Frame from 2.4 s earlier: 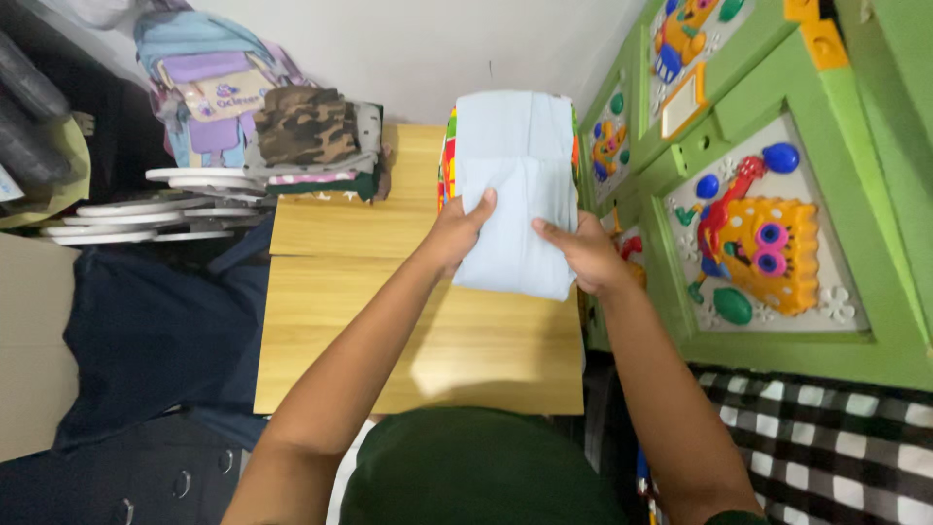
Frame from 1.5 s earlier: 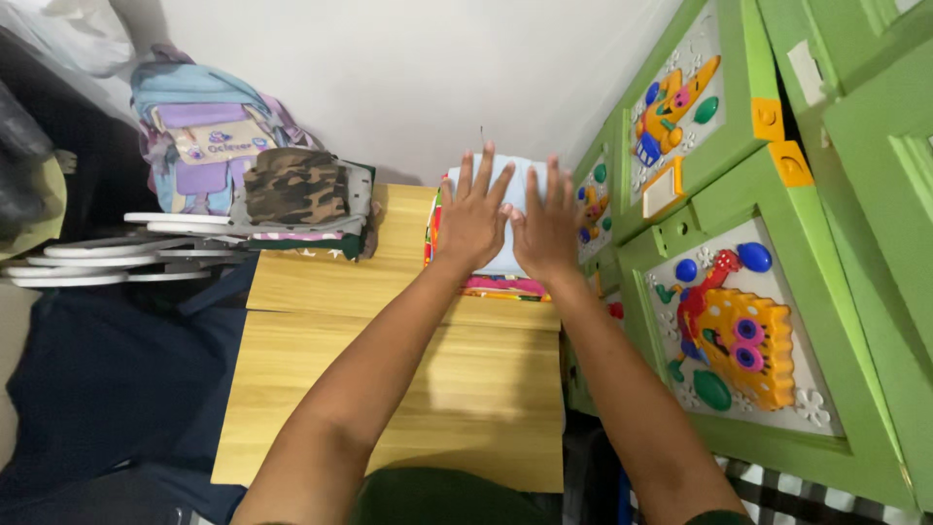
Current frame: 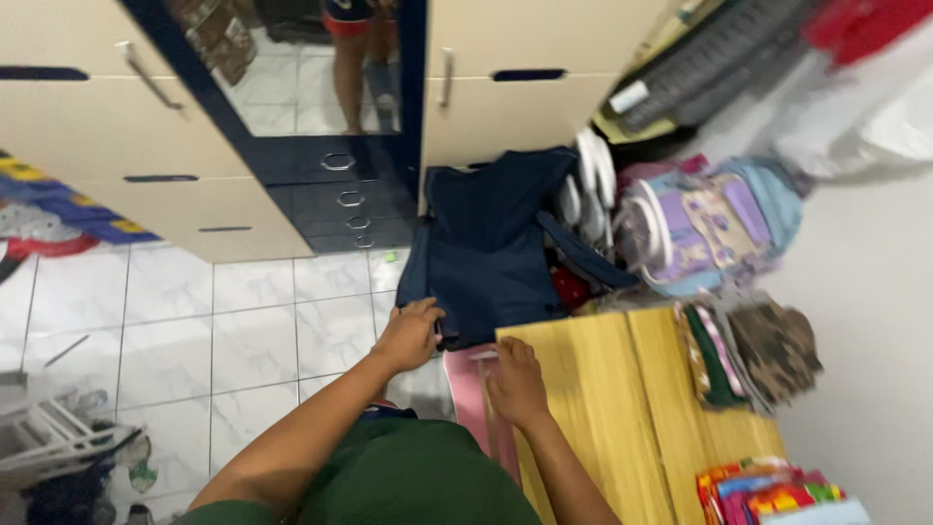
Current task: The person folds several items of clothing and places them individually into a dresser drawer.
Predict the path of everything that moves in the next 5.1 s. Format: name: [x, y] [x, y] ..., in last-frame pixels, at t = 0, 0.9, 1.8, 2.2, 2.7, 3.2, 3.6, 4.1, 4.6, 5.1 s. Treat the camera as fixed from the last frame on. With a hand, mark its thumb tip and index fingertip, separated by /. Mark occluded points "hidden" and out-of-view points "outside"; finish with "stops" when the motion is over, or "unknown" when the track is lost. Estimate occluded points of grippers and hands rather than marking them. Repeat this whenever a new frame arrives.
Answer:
white drawer with navy front: [332, 159] [332, 159] [242, 183] [271, 165] [281, 165] [272, 173] [304, 158] [404, 171] stops
camouflage and gray folded clothes: [773, 350] [773, 350] [773, 350] [773, 350] [773, 350] [773, 350] [773, 350] [773, 350] [705, 231] [697, 222]
left hand: [437, 337]/[441, 313] [261, 294]/[257, 256] [258, 265]/[259, 259] [236, 198]/[198, 159] [237, 207]/[203, 168] [259, 222]/[221, 192] [401, 202]/[404, 171] [559, 249]/[562, 232] [664, 247]/[663, 250] [663, 248]/[659, 254]
right hand: [490, 374]/[495, 345] [276, 297]/[270, 261] [281, 273]/[274, 253] [339, 214]/[371, 184] [344, 220]/[376, 191] [356, 208]/[383, 178] [480, 243]/[501, 222] [629, 337]/[651, 332] [715, 270]/[778, 227] [729, 248]/[755, 226]

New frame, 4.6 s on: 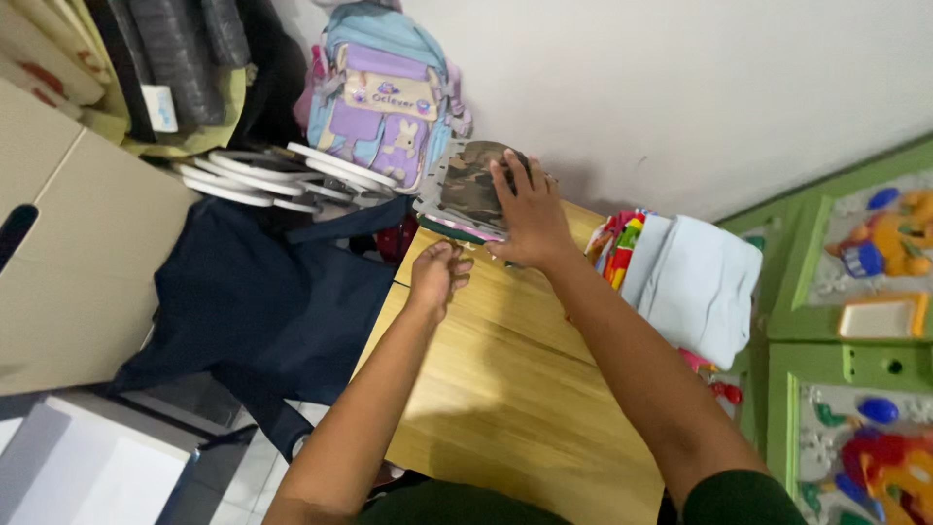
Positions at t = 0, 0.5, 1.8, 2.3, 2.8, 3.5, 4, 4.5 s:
camouflage and gray folded clothes: [475, 184] [467, 172] [436, 239] [357, 392] outside outside outside outside
left hand: [448, 246]/[454, 244] [453, 242]/[456, 248] [460, 255]/[442, 228] [329, 396]/[329, 362] outside outside outside outside
right hand: [493, 246]/[495, 163] [489, 205]/[492, 161] [448, 295]/[461, 237] [370, 396]/[366, 364] outside outside outside outside

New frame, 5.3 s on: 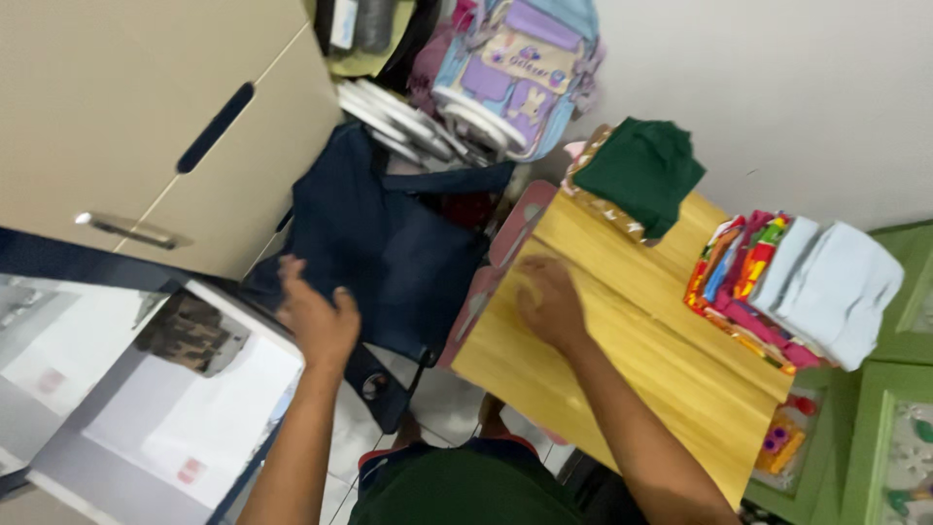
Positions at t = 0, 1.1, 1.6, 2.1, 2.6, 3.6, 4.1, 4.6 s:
dark green folded garment: [641, 174] [596, 178] [584, 230] [566, 276] [554, 309] [563, 319] [310, 371] [159, 462]
mustard star-print garment: [605, 209] [577, 147] [574, 182] [558, 222] [555, 254] [521, 415] stops
left hand: [341, 291]/[291, 259] [611, 184]/[590, 185] [574, 227]/[547, 231] [562, 270]/[545, 256] [550, 302]/[524, 282] [558, 325]/[526, 289] [273, 384]/[273, 350] [147, 471]/[127, 461]
right hand: [522, 292]/[519, 267] [599, 238]/[611, 198] [598, 266]/[604, 247] [588, 274]/[597, 261] [569, 314]/[575, 295] [578, 322]/[621, 290] [342, 365]/[341, 343] [186, 448]/[185, 424]

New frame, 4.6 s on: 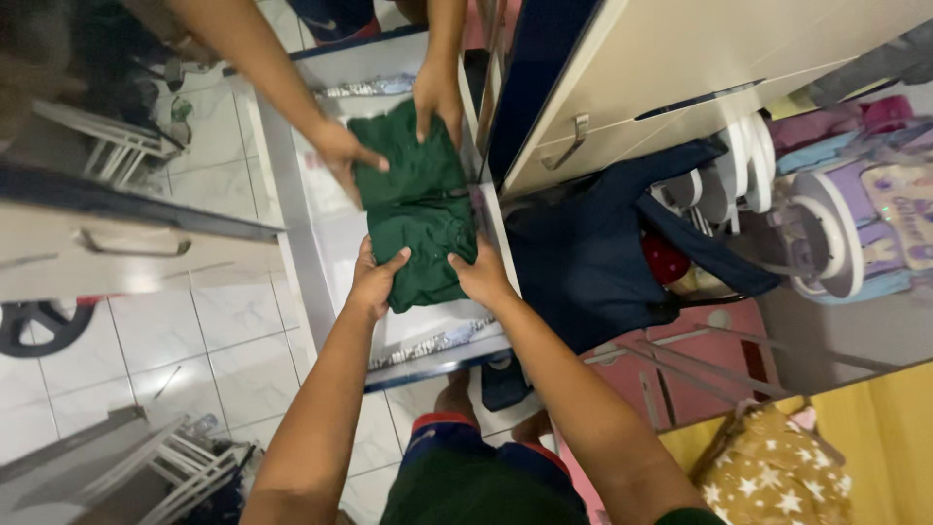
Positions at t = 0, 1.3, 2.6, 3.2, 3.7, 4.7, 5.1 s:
dark green folded garment: [423, 251] [470, 203] [417, 153] stops
mustard star-print garment: [773, 472] [773, 472] [836, 352] [835, 370] [507, 246] [436, 253] [434, 247]
left hand: [408, 251]/[391, 228] [484, 218]/[459, 179] [826, 359]/[817, 335] [863, 383]/[875, 329] [480, 251]/[478, 219] [432, 266]/[407, 255] [420, 266]/[396, 223]
right hand: [450, 255]/[455, 230] [466, 303]/[471, 261] [856, 383]/[904, 360] [892, 391]/outside [549, 250]/[548, 229] [466, 247]/[482, 226] [452, 283]/[454, 254]

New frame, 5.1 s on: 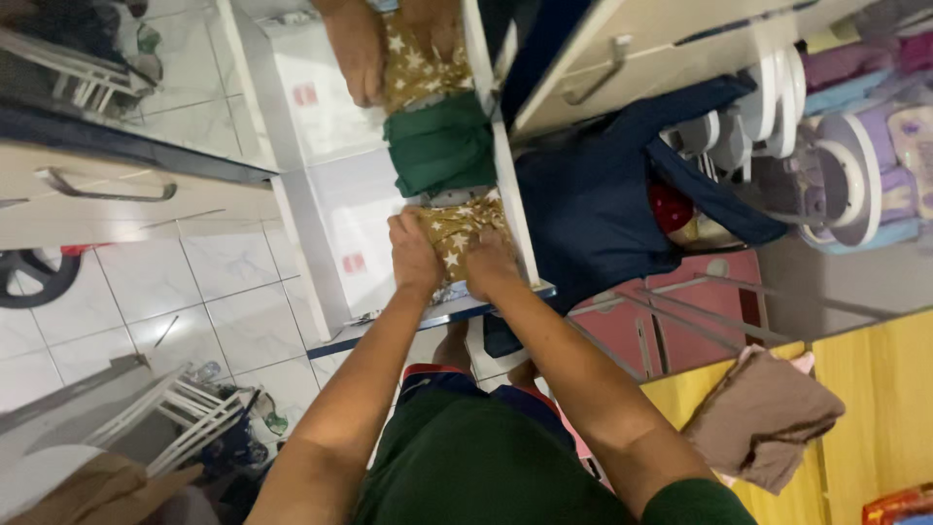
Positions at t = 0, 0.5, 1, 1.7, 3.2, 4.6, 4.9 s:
mustard star-print garment: [459, 236] [498, 212] [581, 226] [581, 226] hidden hidden hidden
brown folded garment: [762, 417] [762, 417] [788, 344] [829, 344] [397, 199] [400, 202] [393, 210]
left hand: [440, 255]/[415, 209] [476, 236]/[457, 197] [746, 325]/[733, 287] [810, 366]/[836, 359] [388, 212]/[374, 184] [391, 250]/[384, 233] [414, 249]/[395, 197]
right hand: [477, 274]/[476, 242] [505, 268]/[489, 244] [810, 359]/[888, 350] [790, 351]/[821, 344] [429, 203]/[443, 169] [441, 209]/[445, 168] [420, 231]/[412, 182]

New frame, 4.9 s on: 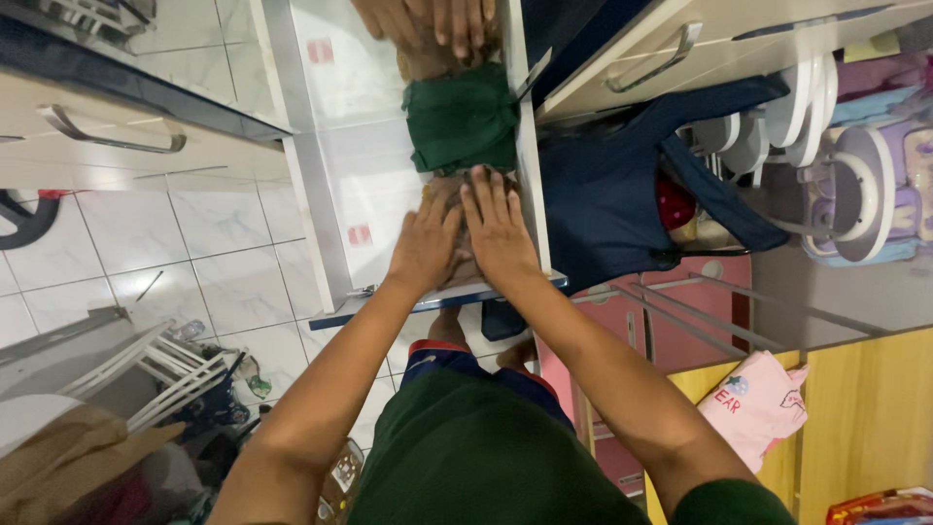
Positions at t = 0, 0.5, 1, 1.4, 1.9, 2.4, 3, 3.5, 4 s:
brown folded garment: [464, 226] [475, 221] [446, 170] stops
pink printed garment: [754, 408] [754, 408] [754, 408] [791, 340] [786, 334] [759, 341] [775, 347] [761, 285] [507, 236]
left hand: [468, 260]/[451, 202] [484, 268]/[464, 191] [595, 269]/[599, 265] [746, 320]/[737, 294] [777, 337]/[746, 313] [749, 314]/[758, 293] [785, 324]/[788, 295] [751, 262]/[746, 241] [488, 213]/[491, 196]
right hand: [474, 240]/[472, 187] [492, 249]/[486, 194] [624, 310]/[636, 280] [785, 350]/[836, 361] [761, 345]/[814, 338] [776, 340]/[797, 300] [807, 334]/[816, 300] [813, 308]/[856, 313] [528, 263]/[523, 233]

